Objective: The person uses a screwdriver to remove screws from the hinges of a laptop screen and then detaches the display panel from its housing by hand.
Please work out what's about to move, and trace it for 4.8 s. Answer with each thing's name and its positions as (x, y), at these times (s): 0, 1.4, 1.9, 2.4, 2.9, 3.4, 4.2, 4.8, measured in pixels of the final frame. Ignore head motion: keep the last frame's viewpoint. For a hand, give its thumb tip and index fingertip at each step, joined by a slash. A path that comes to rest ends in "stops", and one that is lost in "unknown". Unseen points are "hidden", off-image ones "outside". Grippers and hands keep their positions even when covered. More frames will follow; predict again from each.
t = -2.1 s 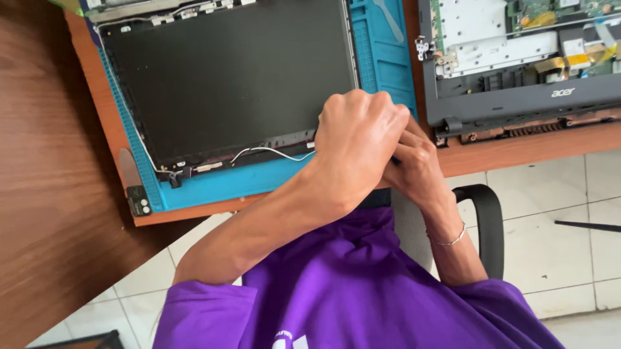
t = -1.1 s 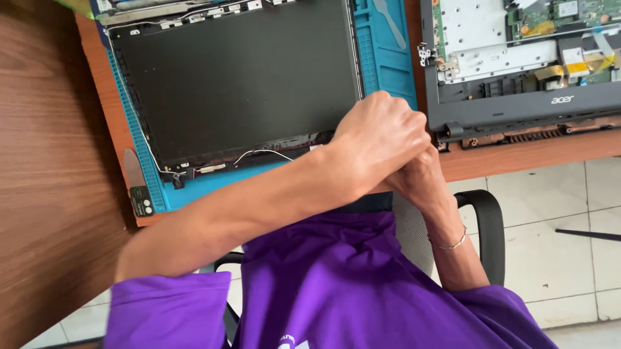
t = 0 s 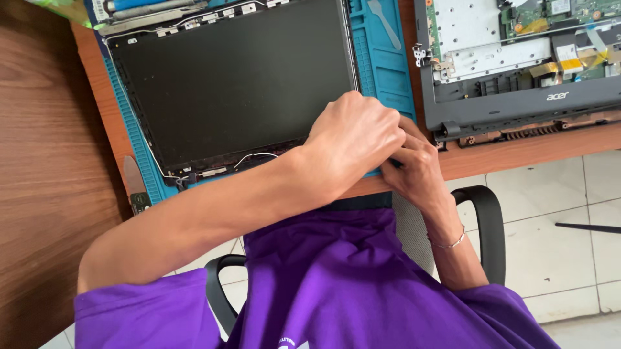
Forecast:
small screwdriver with lime-green handle: hidden hidden hidden hidden (314, 142) (179, 188) (152, 203) hidden
left hand: (364, 146)/(361, 147) (351, 147)/(353, 144) (346, 145)/(346, 141) (344, 143)/(345, 134) (310, 148)/(299, 142) (180, 192)/(177, 181) (153, 196)/(146, 172) (159, 200)/(150, 163)
right hand: (381, 154)/(377, 147) (380, 154)/(373, 143) (377, 151)/(371, 133) (373, 146)/(371, 135) (373, 143)/(368, 129) (361, 130)/(359, 116) (350, 106)/(355, 75) (350, 102)/(352, 76)

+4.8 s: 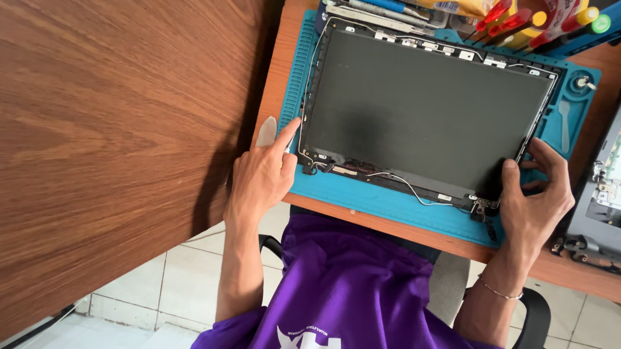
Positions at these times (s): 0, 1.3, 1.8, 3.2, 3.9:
small screwdriver with lime-green handle: hidden (301, 128) (303, 124) (380, 143) (489, 209)
left hand: (285, 156)/(295, 118) (305, 124)/(311, 117) (307, 123)/(310, 113) (375, 149)/(386, 130) (482, 210)/(472, 204)
right hand: (510, 166)/(531, 147) (521, 166)/(546, 150) (521, 165)/(547, 148) (519, 185)/(541, 162) (506, 222)/(508, 205)

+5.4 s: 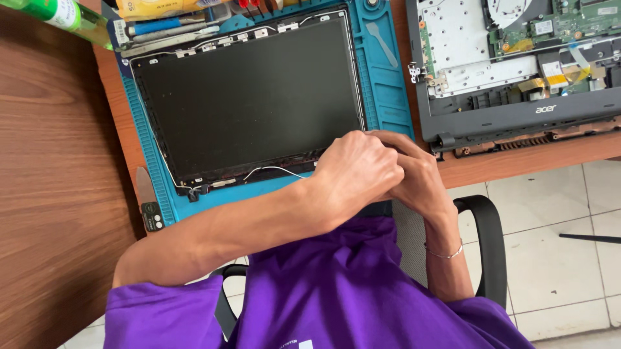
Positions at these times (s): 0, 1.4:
right hand: (366, 181)/(370, 148) (380, 168)/(374, 152)

